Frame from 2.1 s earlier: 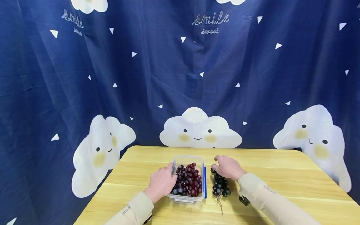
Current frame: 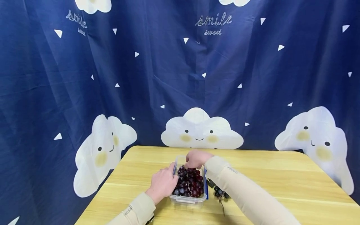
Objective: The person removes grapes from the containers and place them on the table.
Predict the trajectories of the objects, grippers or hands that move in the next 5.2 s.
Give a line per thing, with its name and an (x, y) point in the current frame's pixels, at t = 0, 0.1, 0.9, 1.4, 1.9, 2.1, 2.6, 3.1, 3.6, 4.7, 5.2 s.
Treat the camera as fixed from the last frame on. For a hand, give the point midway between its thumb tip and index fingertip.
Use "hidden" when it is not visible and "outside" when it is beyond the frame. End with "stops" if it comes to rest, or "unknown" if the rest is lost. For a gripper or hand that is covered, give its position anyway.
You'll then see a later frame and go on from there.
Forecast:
right hand: (186, 169) (186, 169) (188, 171) (188, 173) (188, 176) (187, 175) (188, 176) (189, 176) (189, 176) (187, 173) (186, 172)

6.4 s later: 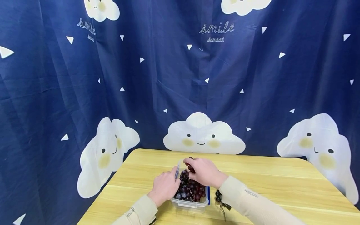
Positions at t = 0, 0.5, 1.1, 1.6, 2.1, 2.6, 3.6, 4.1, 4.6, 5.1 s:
red grape bunch: (197, 181) (197, 178) (195, 175) (194, 172) (196, 168) (200, 164) (226, 165) (238, 169) (247, 176) (251, 184)
right hand: (184, 169) (186, 168) (186, 166) (187, 163) (188, 159) (194, 154) (222, 156) (234, 158) (242, 165) (247, 173)

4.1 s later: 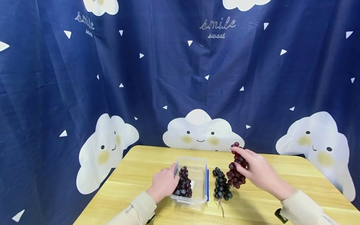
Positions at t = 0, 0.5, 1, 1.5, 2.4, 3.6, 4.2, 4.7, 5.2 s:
red grape bunch: (237, 167) (246, 174) (250, 181) (248, 181) (243, 177) (239, 177) stops
right hand: (233, 156) (242, 163) (246, 171) (243, 172) (239, 164) (233, 161) (235, 164) (234, 169) (235, 171)

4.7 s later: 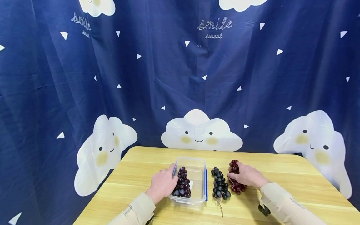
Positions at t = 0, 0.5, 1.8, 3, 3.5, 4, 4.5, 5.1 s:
red grape bunch: (237, 178) (238, 178) (244, 184) (244, 184) (241, 181) stops
right hand: (232, 168) (233, 171) (239, 178) (238, 177) (237, 171) (222, 166) (211, 164) (196, 161)

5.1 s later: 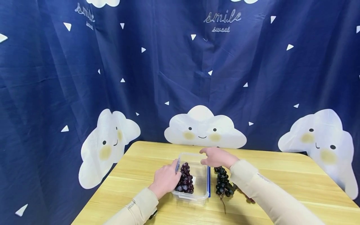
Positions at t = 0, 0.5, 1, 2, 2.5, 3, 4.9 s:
right hand: (200, 158) (188, 159) (184, 161) (182, 171) (178, 173) (177, 171) (187, 175)

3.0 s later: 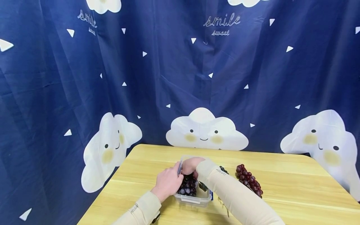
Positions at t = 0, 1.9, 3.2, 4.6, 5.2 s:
dark purple grape bunch: (188, 182) (191, 183) (194, 178) (199, 165) (200, 163)
right hand: (179, 174) (189, 177) (191, 167) (195, 154) (197, 152)

